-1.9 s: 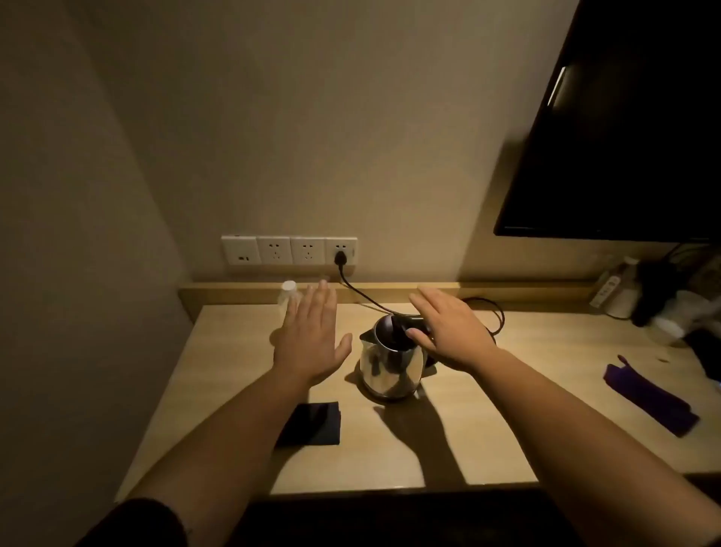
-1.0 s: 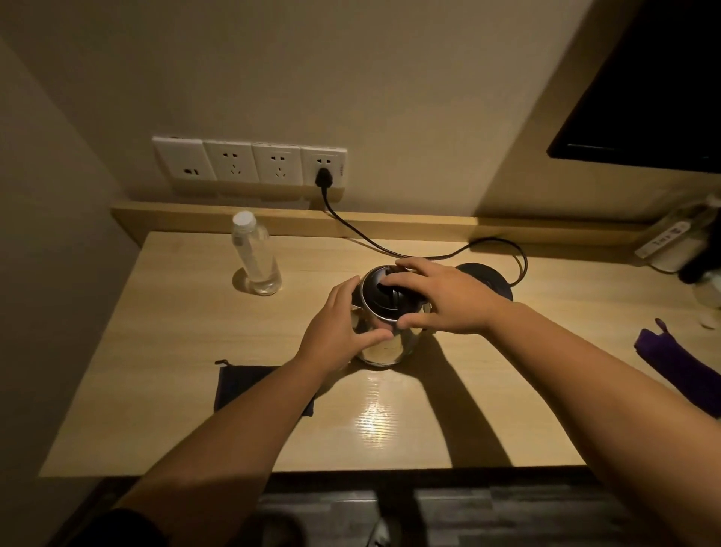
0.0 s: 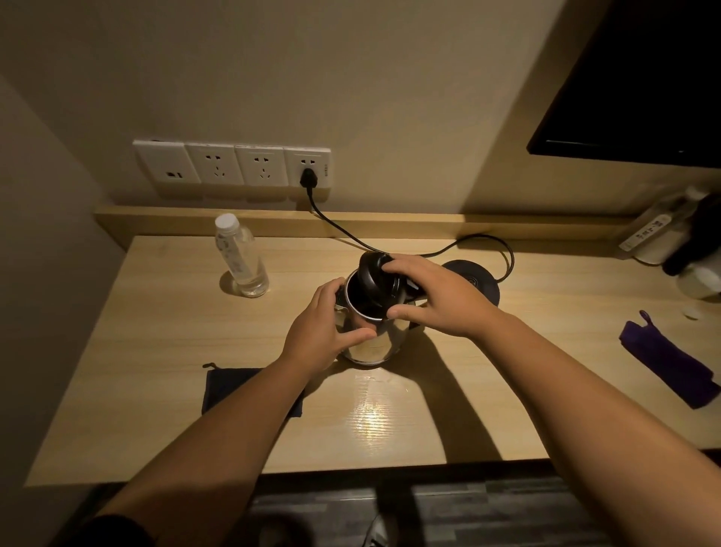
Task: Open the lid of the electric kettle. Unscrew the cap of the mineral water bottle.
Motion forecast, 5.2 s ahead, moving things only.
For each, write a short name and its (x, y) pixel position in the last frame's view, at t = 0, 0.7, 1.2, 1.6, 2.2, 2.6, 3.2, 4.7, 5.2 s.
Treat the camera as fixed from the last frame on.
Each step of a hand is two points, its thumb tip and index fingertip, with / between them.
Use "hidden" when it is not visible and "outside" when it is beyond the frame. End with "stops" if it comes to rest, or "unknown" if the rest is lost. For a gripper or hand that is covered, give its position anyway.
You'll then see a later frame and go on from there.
white bottle cap: (226, 222) (226, 222) (226, 222) (226, 222) (226, 222) (226, 222) (226, 222) (233, 210) (235, 190)
left hand: (373, 328)/(346, 276) (373, 329)/(344, 277) (373, 329)/(345, 276) (351, 334)/(317, 273) (249, 333)/(203, 287) (209, 319)/(165, 277) (237, 268)/(208, 231) (265, 258)/(254, 221) (276, 263)/(254, 209)
right hand: (387, 309)/(382, 263) (423, 296)/(424, 274) (423, 297)/(425, 277) (433, 333)/(443, 314) (282, 331)/(290, 288) (239, 306)/(252, 263) (229, 238)/(252, 209) (229, 219)/(229, 208) (225, 203)/(226, 189)

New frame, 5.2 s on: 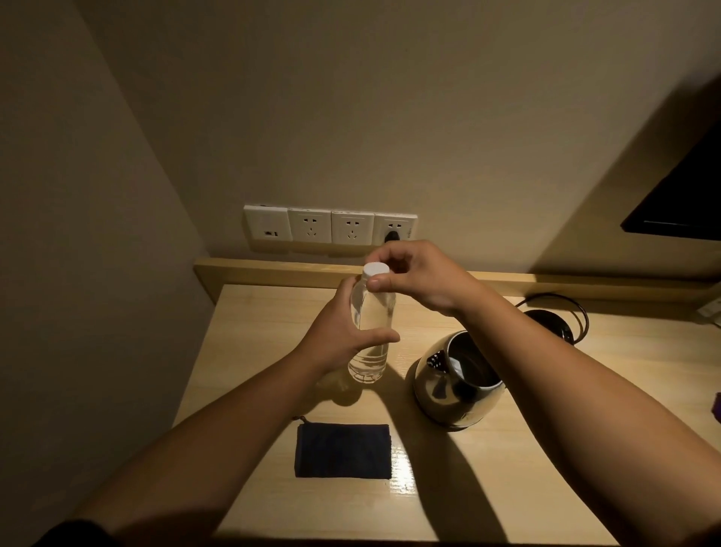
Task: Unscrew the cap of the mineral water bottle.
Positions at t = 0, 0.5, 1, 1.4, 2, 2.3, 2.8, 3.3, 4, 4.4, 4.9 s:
clear plastic water bottle: (371, 326) (384, 323) (383, 318) (402, 323) (408, 322) (396, 307) (408, 310) (414, 313) (406, 317) (407, 319) (408, 331)
white bottle cap: (376, 271) (390, 265) (399, 267) (421, 264) (428, 265) (414, 249) (429, 247) (445, 252) (432, 263) (449, 254) (539, 295)
left hand: (400, 334)/(371, 279) (408, 325)/(389, 276) (406, 323)/(391, 274) (432, 333)/(416, 261) (436, 334)/(426, 263) (421, 312)/(405, 262) (444, 321)/(425, 257) (442, 322)/(432, 268) (435, 326)/(417, 268) (437, 330)/(421, 266) (437, 345)/(425, 282)
right hand: (366, 281)/(364, 268) (382, 275)/(376, 262) (389, 286)/(386, 264) (420, 274)/(397, 259) (426, 278)/(404, 262) (403, 267)/(401, 244) (426, 262)/(408, 239) (442, 266)/(409, 241) (429, 278)/(405, 246) (452, 266)/(428, 239) (546, 293)/(525, 274)

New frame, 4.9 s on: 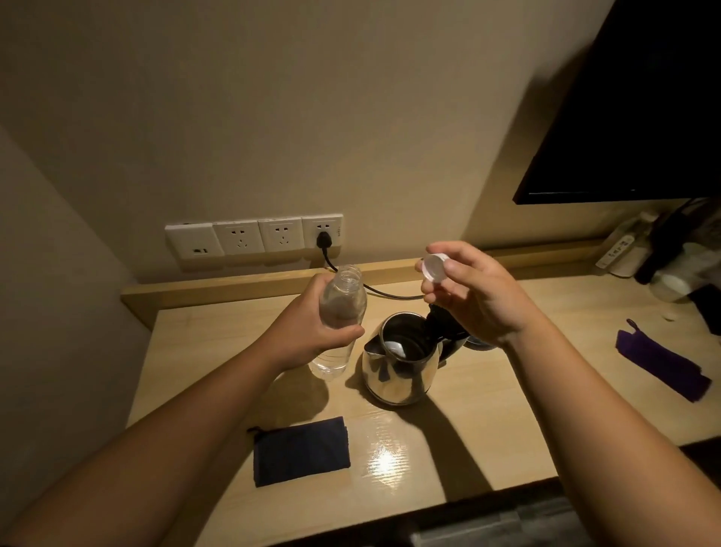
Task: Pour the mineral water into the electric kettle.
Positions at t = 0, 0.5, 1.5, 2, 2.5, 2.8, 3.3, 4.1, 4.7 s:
clear plastic water bottle: (339, 321) (345, 337) (340, 323) (337, 320) (331, 315) (330, 312) (328, 308) stops
white bottle cap: (435, 267) (479, 362) hidden hidden hidden hidden hidden hidden hidden
left hand: (363, 329)/(345, 273) (372, 350)/(358, 300) (359, 345)/(361, 300) (355, 341)/(359, 298) (352, 337)/(361, 297) (353, 334)/(362, 295) (352, 333)/(362, 291) (348, 329)/(361, 288) (353, 327)/(361, 286)
right hand: (440, 265)/(423, 251) (486, 353)/(472, 348) (492, 398)/(493, 385) (489, 396)/(490, 383) (489, 395)/(491, 382) (490, 395)/(491, 381) (492, 396)/(493, 383) (495, 395)/(496, 382) (492, 390)/(493, 379)

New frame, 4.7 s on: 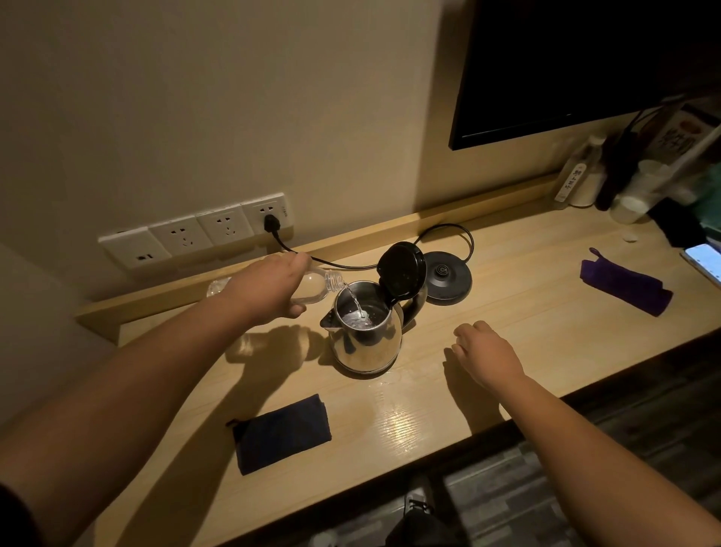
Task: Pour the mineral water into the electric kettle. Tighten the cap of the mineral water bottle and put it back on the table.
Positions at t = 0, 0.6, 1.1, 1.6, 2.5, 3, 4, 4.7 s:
clear plastic water bottle: (275, 288) (300, 297) (261, 325) (228, 346) (241, 317) (237, 314) (239, 311) (238, 293)
white bottle cap: hidden (429, 307) (258, 272) (185, 301) (195, 262) (197, 263) (185, 253) (192, 241)
left hand: (304, 306)/(306, 263) (325, 310)/(311, 263) (290, 323)/(262, 281) (255, 342)/(228, 286) (267, 316)/(245, 258) (264, 311)/(237, 264) (261, 305)/(236, 256) (260, 287)/(230, 256)
right hand: (457, 342)/(458, 331) (422, 314)/(424, 296) (275, 280)/(261, 249) (224, 294)/(192, 277) (225, 274)/(207, 251) (219, 277)/(208, 256) (209, 263)/(197, 251) (204, 253)/(204, 242)

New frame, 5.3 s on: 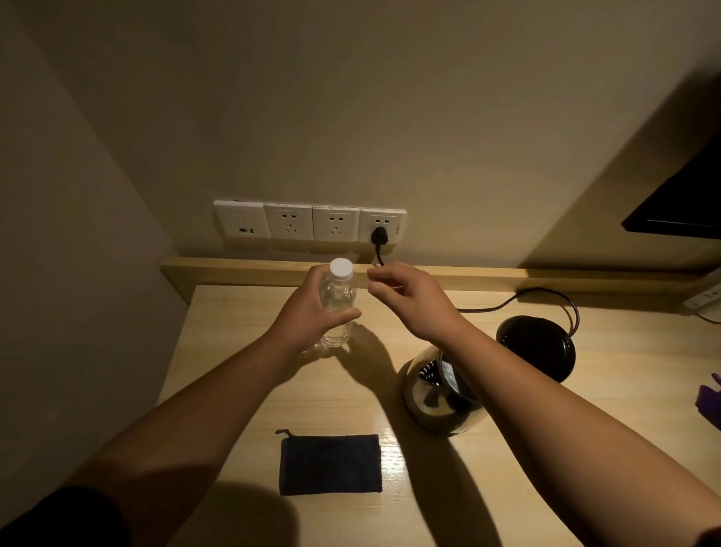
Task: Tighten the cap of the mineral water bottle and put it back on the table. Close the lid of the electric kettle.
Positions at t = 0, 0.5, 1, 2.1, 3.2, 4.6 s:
steel electric kettle with black lid: (443, 390) (443, 390) (443, 390) (443, 390) (458, 385) (451, 384)
clear plastic water bottle: (337, 305) (325, 294) (314, 300) stops
white bottle cap: (341, 268) (327, 260) (311, 270) stops
left hand: (359, 312)/(338, 268) (344, 301)/(325, 264) (331, 310)/(304, 269) (437, 421)/(413, 354) (462, 408)/(437, 348) (460, 406)/(432, 350)
right hand: (369, 283)/(366, 271) (390, 319)/(389, 310) (375, 332)/(376, 319) (479, 453)/(484, 419) (532, 377)/(519, 336) (496, 381)/(467, 354)

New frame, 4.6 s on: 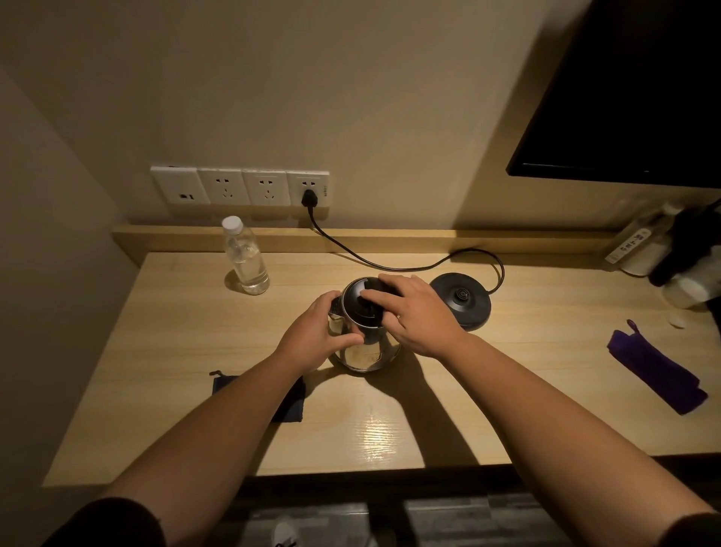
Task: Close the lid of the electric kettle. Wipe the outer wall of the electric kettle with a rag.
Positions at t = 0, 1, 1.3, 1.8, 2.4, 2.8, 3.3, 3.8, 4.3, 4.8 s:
dark blue rag: (265, 398) (265, 398) (265, 398) (265, 398) (265, 398) (261, 398) (275, 397) (260, 394) (278, 315) (321, 276)
left hand: (362, 335)/(342, 290) (357, 335)/(343, 290) (357, 337)/(340, 287) (352, 338)/(329, 292) (255, 410)/(232, 359) (255, 421)/(248, 373) (273, 419)/(270, 373) (252, 406)/(250, 388) (265, 328)/(264, 303) (315, 282)/(307, 264)
right hand: (386, 307)/(364, 287) (376, 308)/(363, 286) (376, 308)/(363, 287) (375, 306)/(359, 286) (287, 407)/(284, 378) (273, 423)/(277, 390) (279, 415)/(286, 388) (286, 398)/(293, 374) (338, 326)/(349, 297) (362, 288)/(363, 273)

